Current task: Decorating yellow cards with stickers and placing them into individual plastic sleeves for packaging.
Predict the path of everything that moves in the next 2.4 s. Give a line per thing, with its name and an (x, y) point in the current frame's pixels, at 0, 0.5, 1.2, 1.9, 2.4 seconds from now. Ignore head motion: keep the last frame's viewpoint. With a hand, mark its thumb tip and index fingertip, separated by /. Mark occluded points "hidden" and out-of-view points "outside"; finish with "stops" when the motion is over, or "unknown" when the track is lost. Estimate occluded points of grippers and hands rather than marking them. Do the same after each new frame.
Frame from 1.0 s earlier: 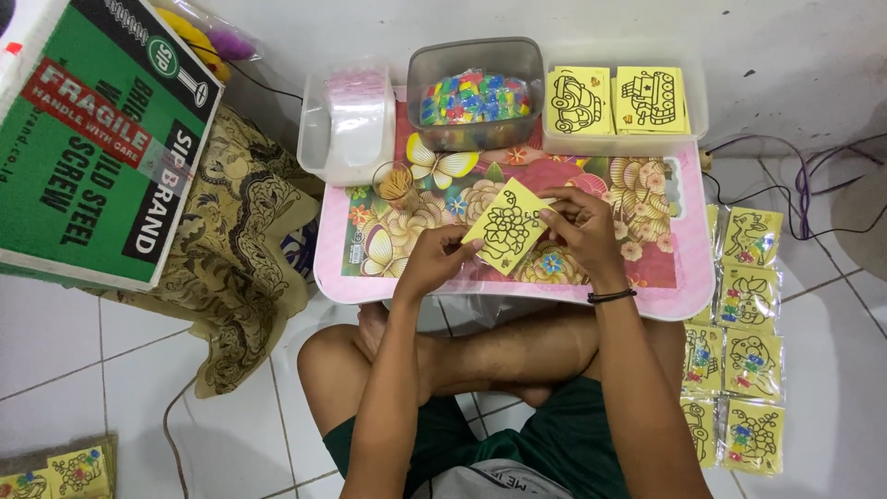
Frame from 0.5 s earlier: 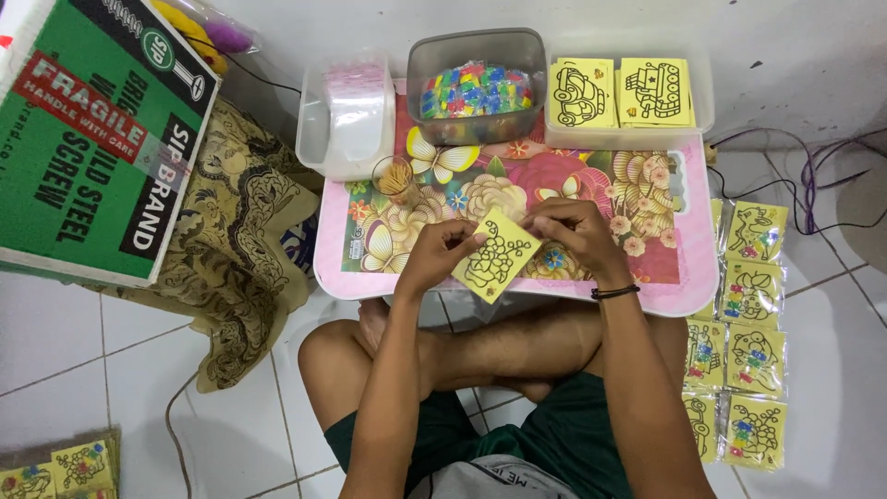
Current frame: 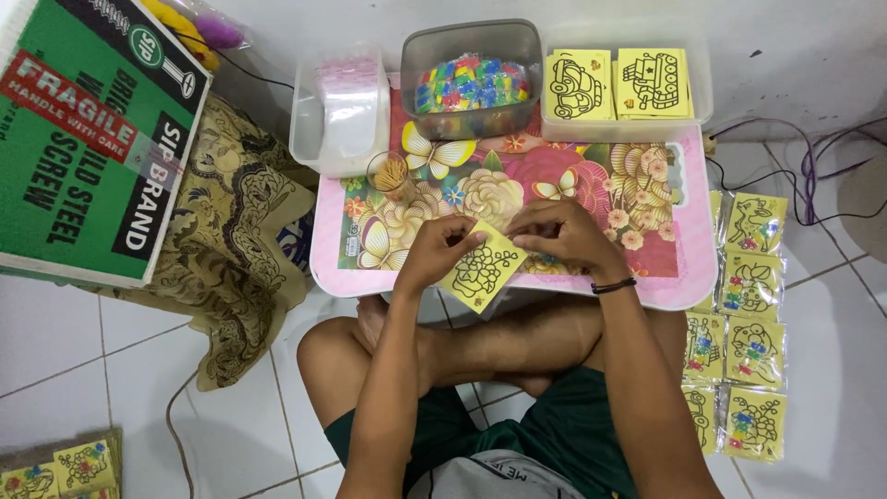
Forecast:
yellow grape-drawing card with clear plastic sleeve: (482, 266) (493, 219) (485, 214) (478, 205) (481, 207)
left hand: (485, 236)/(474, 252) (444, 206)/(467, 233) (456, 217)/(464, 230) (449, 209)/(465, 213) (454, 210)/(464, 228)
right hand: (514, 247)/(508, 236) (529, 217)/(530, 199) (541, 196)/(532, 201) (598, 172)/(570, 180) (568, 110)/(569, 106)

